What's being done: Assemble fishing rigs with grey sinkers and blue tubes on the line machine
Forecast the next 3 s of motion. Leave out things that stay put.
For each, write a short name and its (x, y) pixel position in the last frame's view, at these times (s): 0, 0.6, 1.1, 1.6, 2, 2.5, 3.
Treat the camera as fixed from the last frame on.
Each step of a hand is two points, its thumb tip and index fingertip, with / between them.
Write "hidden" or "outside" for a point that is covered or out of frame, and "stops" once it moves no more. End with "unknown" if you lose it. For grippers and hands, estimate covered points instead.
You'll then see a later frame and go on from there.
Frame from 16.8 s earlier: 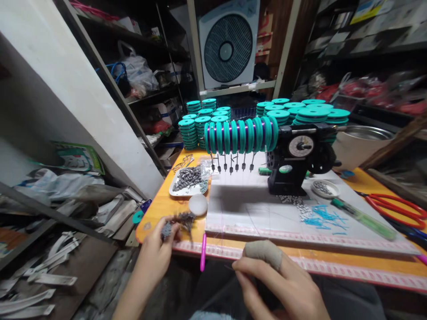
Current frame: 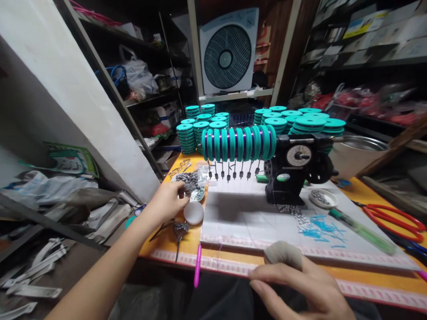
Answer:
bundle of small grey beads on wires: hidden hidden (183, 199) (208, 257) (207, 258) (207, 259) (208, 262)
small metal sinker piece: hidden hidden (193, 206) (234, 271) (235, 272) (236, 273) (239, 273)
left hand: (193, 195)/(189, 193) (194, 197)/(191, 198) (207, 206)/(197, 211) (230, 259)/(228, 288) unknown

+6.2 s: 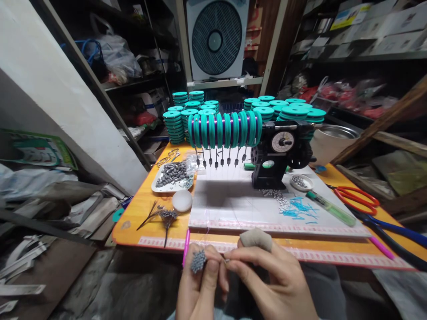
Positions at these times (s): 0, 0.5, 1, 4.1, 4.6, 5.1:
bundle of small grey beads on wires: (198, 261) (191, 280) hidden hidden (205, 256) (205, 257)
left hand: (214, 258)/(220, 274) (206, 268)/(215, 277) unknown
right hand: (234, 257)/(229, 262) (239, 275)/(232, 281) (238, 275)/(229, 280) (233, 256)/(223, 257) (242, 259)/(232, 262) (242, 265)/(232, 262)

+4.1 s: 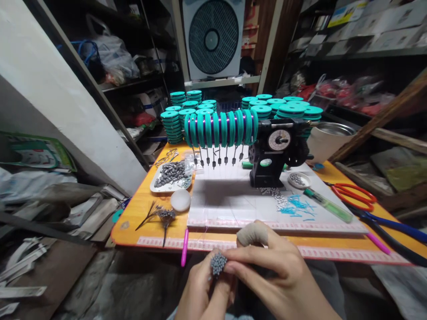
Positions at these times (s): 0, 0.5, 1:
right hand: (230, 254)/(219, 256) (239, 257)/(229, 260) (240, 263)/(229, 260)

